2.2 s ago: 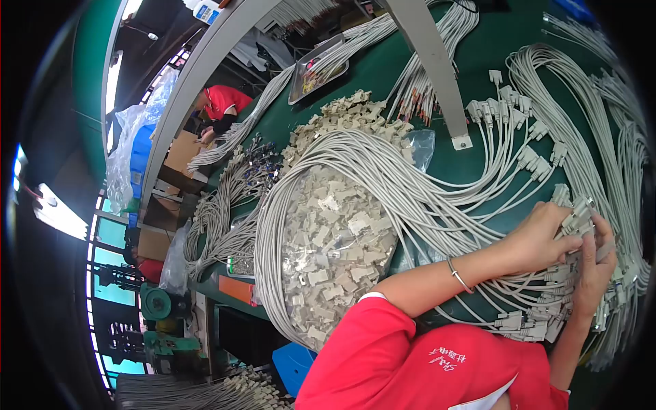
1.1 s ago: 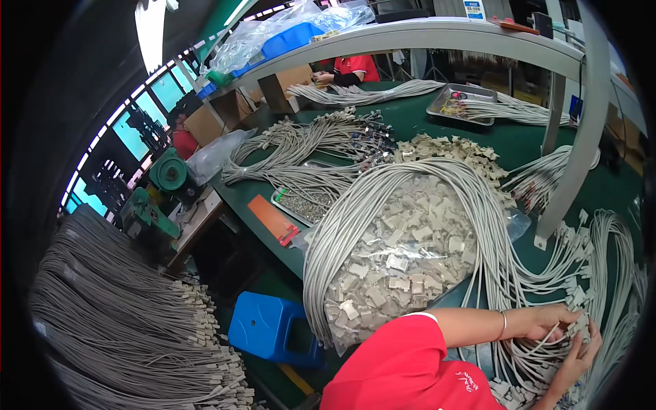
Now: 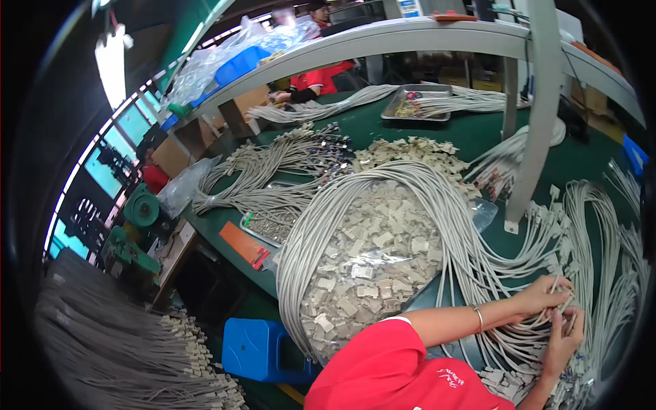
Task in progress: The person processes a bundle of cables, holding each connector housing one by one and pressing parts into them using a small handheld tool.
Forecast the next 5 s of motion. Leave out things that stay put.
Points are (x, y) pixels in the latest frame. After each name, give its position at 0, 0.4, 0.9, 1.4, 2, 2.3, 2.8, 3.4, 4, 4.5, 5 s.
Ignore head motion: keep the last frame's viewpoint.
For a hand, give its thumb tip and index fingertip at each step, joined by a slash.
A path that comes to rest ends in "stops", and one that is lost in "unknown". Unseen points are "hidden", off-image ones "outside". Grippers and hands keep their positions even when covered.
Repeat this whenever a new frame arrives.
small metal hand tool: (570, 324) (571, 326) (571, 313) (570, 313) (567, 313) (566, 313) (565, 312) (565, 314) (568, 310) (568, 311) (574, 311)
small bunch of grey connector cables: (561, 287) (560, 293) (560, 288) (561, 291) (561, 293) (560, 294) (559, 295) (559, 294) (555, 285) (557, 285) (563, 301)
left hand: (566, 293)/(570, 287) (567, 292)/(569, 287) (564, 276)/(564, 281) (564, 278)/(563, 283) (563, 282)/(561, 286) (563, 282)/(561, 287) (562, 283)/(561, 288) (560, 284)/(559, 290) (557, 273)/(561, 276) (559, 275)/(562, 276) (563, 301)/(565, 296)
right hand: (559, 314)/(565, 313) (563, 313)/(566, 314) (573, 314)/(569, 305) (575, 315)/(567, 307) (571, 315)/(565, 310) (570, 315)/(564, 309) (569, 314)/(564, 309) (567, 316)/(563, 310) (570, 315)/(570, 309) (568, 315)/(571, 309) (574, 314)/(579, 300)

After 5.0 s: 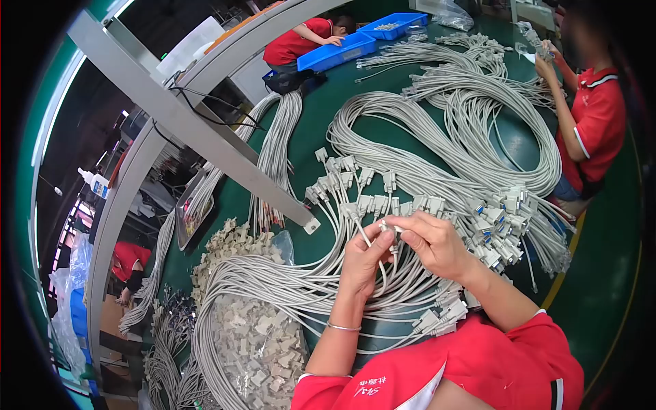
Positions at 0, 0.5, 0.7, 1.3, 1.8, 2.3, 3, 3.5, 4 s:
small metal hand tool: (401, 231) (403, 242) (402, 243) (402, 241) (437, 200) (429, 214) (393, 241) (393, 241) (429, 223)
small bunch of grey connector cables: (386, 234) (372, 229) (371, 229) (374, 230) (388, 205) (404, 229) (372, 228) (375, 228) (412, 236)
left hand: (389, 231)/(391, 220) (362, 229)/(369, 216) (362, 230)/(366, 219) (362, 231)/(369, 221) (412, 250)/(416, 234) (388, 226)/(397, 215) (362, 225)/(367, 209) (365, 228)/(372, 211) (393, 239)/(393, 222)
right hand: (405, 232)/(395, 218) (400, 246)/(400, 235) (399, 247)/(399, 237) (398, 245)/(399, 237) (424, 202)/(419, 186) (411, 218)/(406, 214) (400, 244)/(397, 236) (399, 243)/(399, 239) (431, 228)/(419, 226)

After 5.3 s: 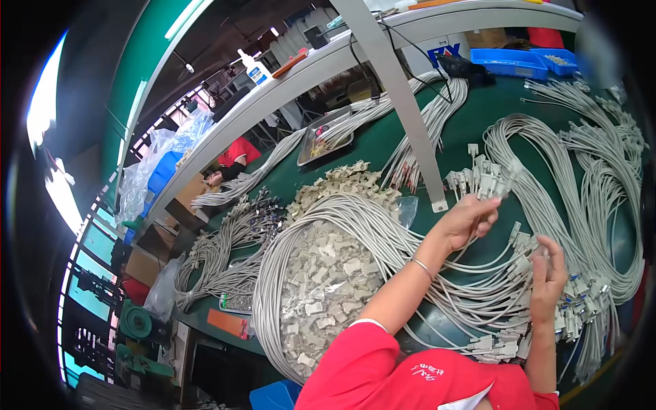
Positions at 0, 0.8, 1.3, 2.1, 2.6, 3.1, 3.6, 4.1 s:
small metal hand tool: (546, 256) (555, 241) (542, 229) (516, 241) (518, 242) (541, 244) (531, 244) (513, 247)
small bunch of grey connector cables: (496, 184) (517, 220) (514, 225) (497, 215) (499, 221) (501, 229) (495, 217) (493, 219)
left hand: (499, 200)/(505, 200) (533, 234)/(527, 229) (522, 230)/(519, 230) (499, 212)/(501, 212) (498, 217)/(506, 218) (507, 219)/(513, 219) (501, 211)/(504, 207) (494, 211)/(497, 209)
right hand: (538, 257)/(539, 240) (543, 225)/(541, 215) (541, 227)/(534, 218) (521, 247)/(521, 239) (520, 248)/(522, 242) (534, 244)/(539, 236) (525, 246)/(529, 238) (516, 251)/(519, 246)

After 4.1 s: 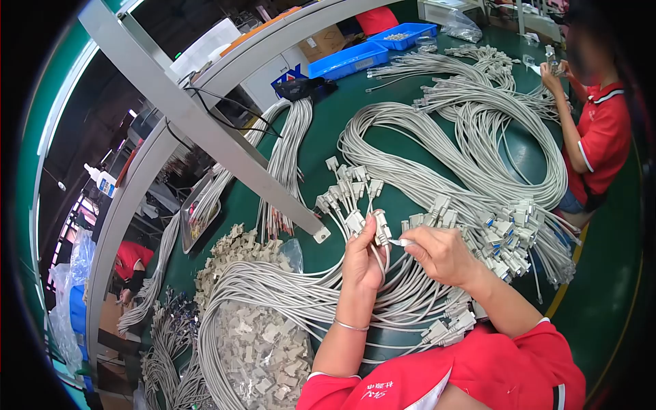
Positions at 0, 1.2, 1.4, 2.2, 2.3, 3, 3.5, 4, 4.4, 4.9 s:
small metal hand tool: (404, 243) (398, 243) (401, 244) (411, 238) (405, 240) (396, 246) (399, 243) (418, 239) (412, 232) (416, 232)
small bunch of grey connector cables: (372, 227) (373, 232) (376, 232) (381, 225) (384, 224) (354, 232) (365, 237) (407, 227) (420, 213) (420, 213)
large bunch of grey connector cables: (351, 187) (351, 187) (351, 187) (351, 187) (351, 187) (351, 187) (351, 187) (351, 187) (349, 189) (325, 177)
left hand: (369, 218)/(372, 214) (369, 218)/(384, 216) (370, 217)/(389, 216) (362, 216)/(396, 205) (366, 217)/(397, 204) (364, 215)/(365, 213) (368, 217)/(374, 217) (404, 231)/(395, 213) (368, 217)/(351, 204) (325, 188)/(330, 189)
right hand: (409, 246)/(410, 238) (404, 247)/(409, 242) (407, 247)/(411, 243) (410, 240)/(407, 230) (410, 242)/(405, 227) (404, 248)/(404, 241) (406, 246)/(406, 238) (420, 241)/(418, 235) (417, 234)/(418, 229) (417, 235)/(420, 229)

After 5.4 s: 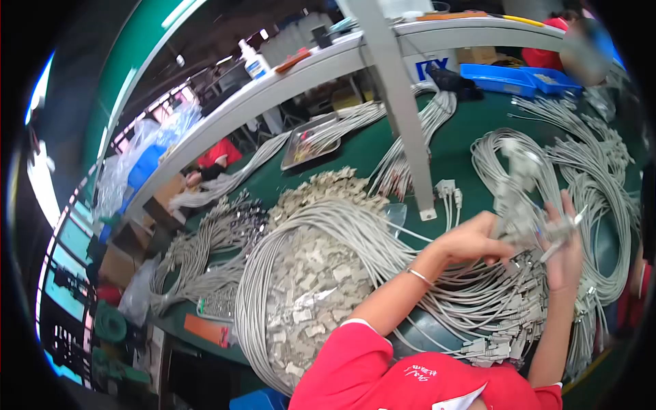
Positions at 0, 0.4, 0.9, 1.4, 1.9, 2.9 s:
small metal hand tool: (559, 242) (560, 237) (561, 231) (561, 224) (565, 234) (547, 232)
large bunch of grey connector cables: (518, 200) (550, 263) (521, 225) (495, 227) (497, 225) (488, 220)
left hand: (507, 253)/(513, 246) (524, 303)/(534, 284) (529, 251)/(530, 241) (506, 237)/(512, 235) (502, 229)/(511, 232) (504, 226)/(504, 219)
right hand: (572, 215)/(562, 196) (577, 219)/(575, 191) (552, 230)/(546, 204) (561, 218)/(553, 205) (556, 223)/(548, 229) (551, 231)/(537, 229)

